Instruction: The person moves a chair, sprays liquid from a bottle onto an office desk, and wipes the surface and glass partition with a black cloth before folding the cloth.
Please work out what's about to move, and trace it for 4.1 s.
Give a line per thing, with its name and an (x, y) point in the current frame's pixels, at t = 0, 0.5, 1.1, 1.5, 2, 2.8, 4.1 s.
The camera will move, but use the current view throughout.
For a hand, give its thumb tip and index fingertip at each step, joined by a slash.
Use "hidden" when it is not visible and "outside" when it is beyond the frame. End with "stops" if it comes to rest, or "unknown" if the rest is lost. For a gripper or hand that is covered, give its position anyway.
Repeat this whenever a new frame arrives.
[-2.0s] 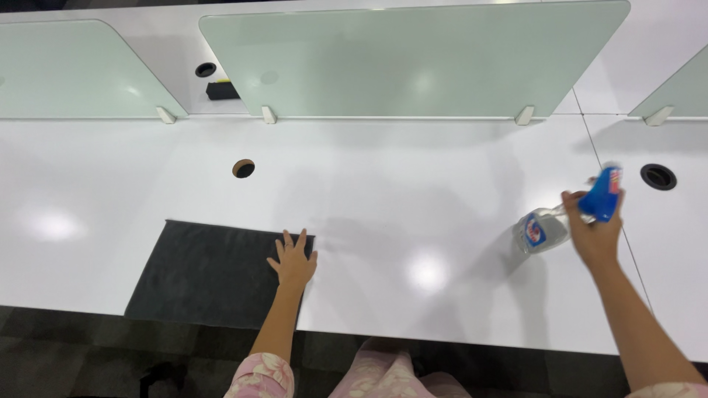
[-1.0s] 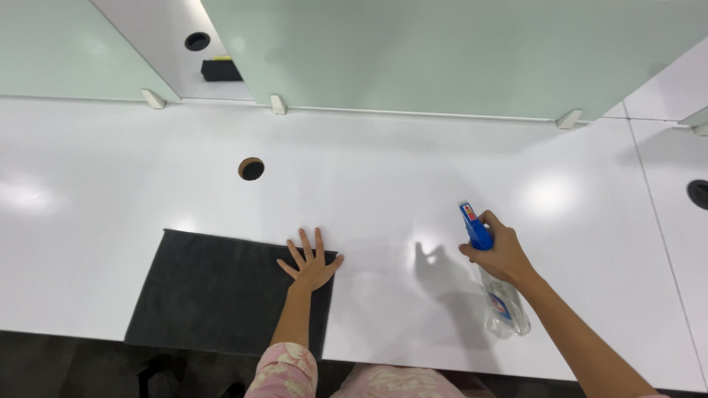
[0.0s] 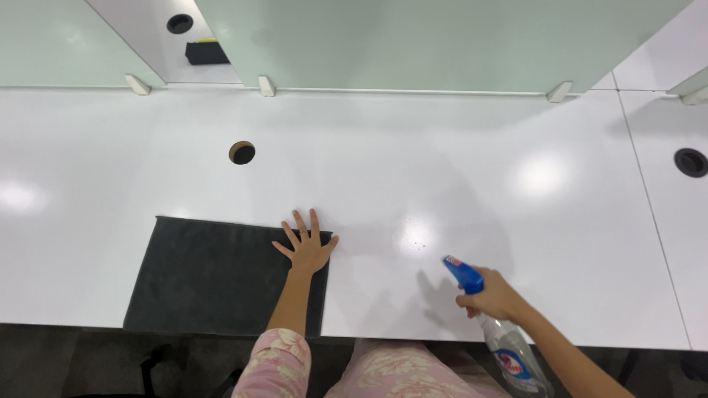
clear spray bottle with blue nozzle: (500, 337) (552, 358) (569, 282) (582, 257) (623, 269) outside (688, 232)
left hand: (338, 238)/(313, 212) (342, 224)/(317, 202) (348, 209)/(323, 185) (350, 208)/(324, 185) (381, 200)/(353, 178) (405, 150)/(372, 130) (281, 262)/(274, 241)
right hand: (459, 301)/(461, 286) (512, 319)/(508, 307) (543, 234)/(551, 239) (568, 210)/(574, 216) (612, 223)/(610, 208) outside (597, 222)/(626, 208)

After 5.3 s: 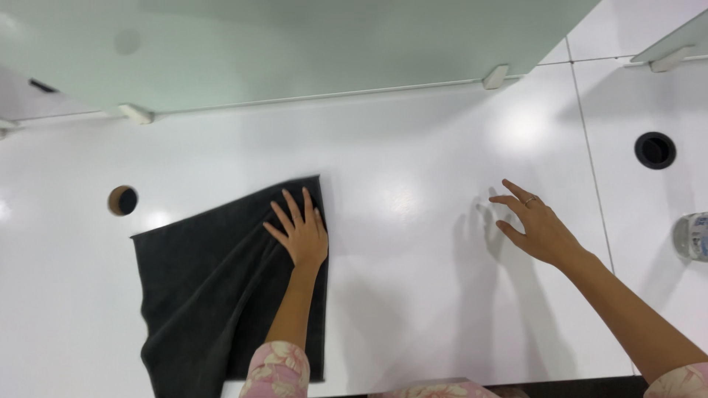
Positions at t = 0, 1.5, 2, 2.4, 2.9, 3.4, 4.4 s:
black cloth: (230, 287) (331, 137) (371, 133) (372, 132) (347, 133) (305, 134) (382, 137)
left hand: (317, 212)/(304, 189) (405, 104)/(389, 92) (464, 104)/(455, 81) (460, 99)/(451, 83) (397, 96)/(384, 83) (312, 107)/(298, 84) (465, 132)/(449, 103)
right hand: (499, 226)/(493, 201) (531, 114)/(524, 95) (525, 119)/(519, 100) (526, 117)/(521, 99) (531, 113)/(528, 96) (533, 110)/(530, 93) (519, 111)/(516, 92)

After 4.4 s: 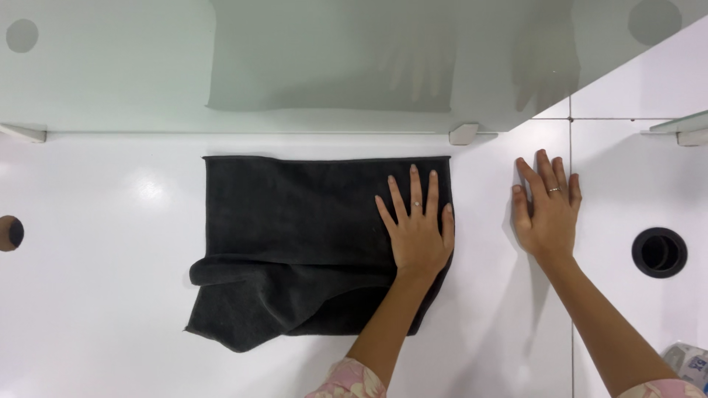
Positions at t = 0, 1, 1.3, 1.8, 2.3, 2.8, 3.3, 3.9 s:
black cloth: (321, 243) (329, 233) (370, 239) (397, 244) (416, 227) (407, 228) (414, 226) (436, 234)
left hand: (449, 210)/(433, 173) (461, 178)/(445, 143) (501, 219)/(490, 183) (548, 202)/(535, 165) (575, 141)/(559, 105) (542, 145)/(526, 104) (553, 154)/(541, 116) (572, 211)/(572, 176)
right hand: (519, 190)/(519, 164) (521, 191)/(529, 161) (593, 188)/(603, 166) (618, 222)/(640, 190) (603, 227)/(628, 195) (604, 227)/(625, 199) (614, 231)/(620, 195) (634, 226)/(641, 196)

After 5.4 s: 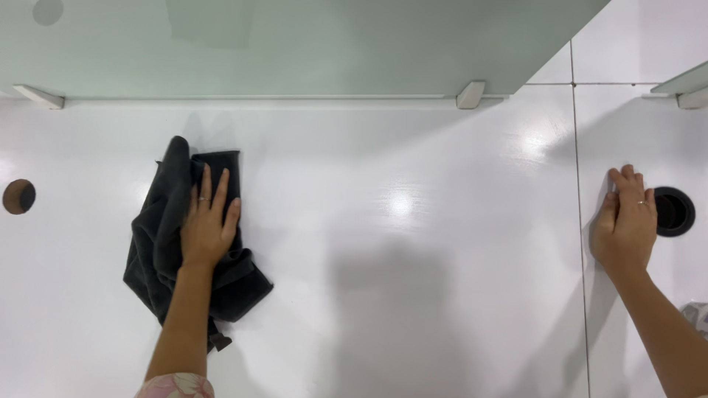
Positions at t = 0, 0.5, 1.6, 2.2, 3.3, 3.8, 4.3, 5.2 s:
black cloth: (190, 243) (230, 264) (403, 316) (419, 327) (217, 364) outside outside outside
left hand: (238, 202)/(226, 173) (308, 218)/(293, 191) (547, 304)/(535, 269) (572, 340)/(569, 305) (281, 342)/(274, 308) (211, 374)/(201, 338) outside/(310, 362) outside/(449, 390)
right hand: (615, 196)/(613, 173) (620, 222)/(618, 197) (601, 244)/(595, 218) (600, 303)/(606, 274) (603, 293)/(607, 270) unknown

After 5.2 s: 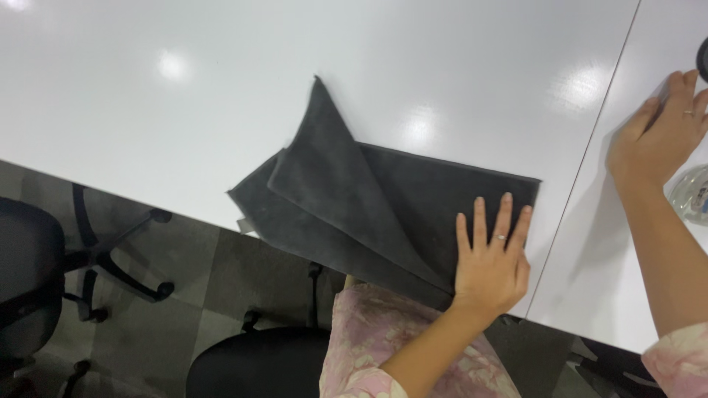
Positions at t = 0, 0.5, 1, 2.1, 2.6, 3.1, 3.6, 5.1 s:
black cloth: (382, 216) (398, 215) (336, 188) (234, 174) (379, 202) (443, 209) (469, 199) (539, 8)
left hand: (521, 254)/(524, 207) (531, 263)/(539, 228) (412, 237)/(416, 203) (344, 178)/(326, 144) (527, 239)/(527, 196) (440, 203)/(414, 155) (461, 181)/(439, 124) outside

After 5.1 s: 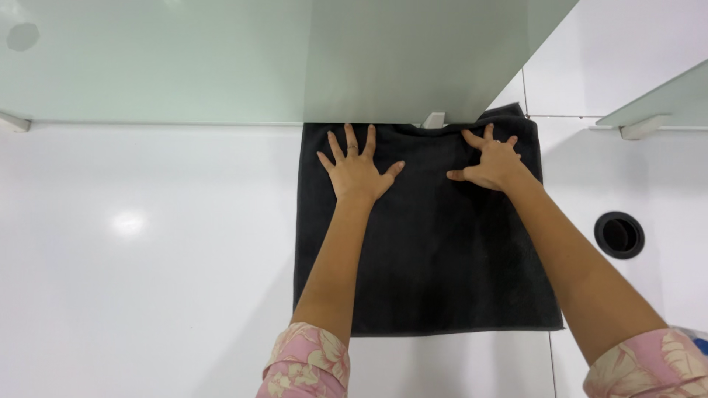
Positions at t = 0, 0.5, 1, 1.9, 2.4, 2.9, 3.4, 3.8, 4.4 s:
black cloth: (423, 227) (422, 207) (422, 205) (437, 182) (448, 177) (460, 235) (484, 339) outside outside
left hand: (404, 165)/(370, 126) (405, 139)/(380, 111) (423, 142)/(408, 119) (419, 145)/(392, 112) (427, 164)/(397, 126) (439, 245)/(408, 201) (464, 362)/(431, 309) outside/(441, 381) outside
right hand: (449, 180)/(467, 132) (442, 149)/(452, 123) (441, 148)/(448, 123) (456, 151)/(480, 111) (465, 171)/(489, 128) (479, 250)/(501, 200) (503, 364)/(521, 307) outside/(537, 379) outside

